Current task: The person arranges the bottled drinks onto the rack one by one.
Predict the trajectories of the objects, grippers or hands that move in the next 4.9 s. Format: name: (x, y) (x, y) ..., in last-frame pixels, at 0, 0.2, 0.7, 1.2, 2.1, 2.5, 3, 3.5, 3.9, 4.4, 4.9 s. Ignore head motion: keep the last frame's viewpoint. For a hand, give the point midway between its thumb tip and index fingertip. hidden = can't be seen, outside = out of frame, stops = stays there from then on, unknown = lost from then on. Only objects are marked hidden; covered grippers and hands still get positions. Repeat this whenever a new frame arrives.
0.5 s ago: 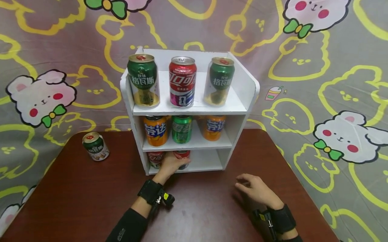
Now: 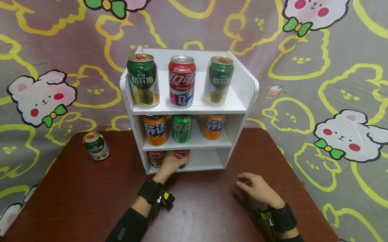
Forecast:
left hand: (184, 152) (184, 152) (184, 151) (179, 155) (181, 154) (182, 153) (181, 153) (180, 154) (177, 160) (164, 179) (135, 181)

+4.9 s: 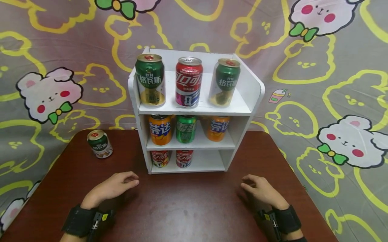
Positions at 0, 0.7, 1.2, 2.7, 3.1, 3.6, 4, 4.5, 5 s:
green and white can with gold top: (100, 145) (99, 143) (100, 143) (107, 156) (112, 166) (128, 176) (143, 181) (174, 184) (194, 180)
left hand: (138, 180) (98, 148) (97, 136) (106, 148) (113, 158) (132, 169) (150, 176) (180, 182) (200, 178)

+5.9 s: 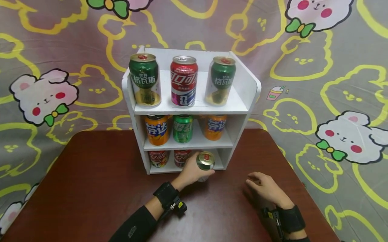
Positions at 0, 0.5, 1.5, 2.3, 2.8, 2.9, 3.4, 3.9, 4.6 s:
green and white can with gold top: (205, 165) (207, 160) (209, 157) (209, 157) (211, 157) stops
left hand: (210, 162) (211, 157) (211, 150) (209, 156) (210, 155) stops

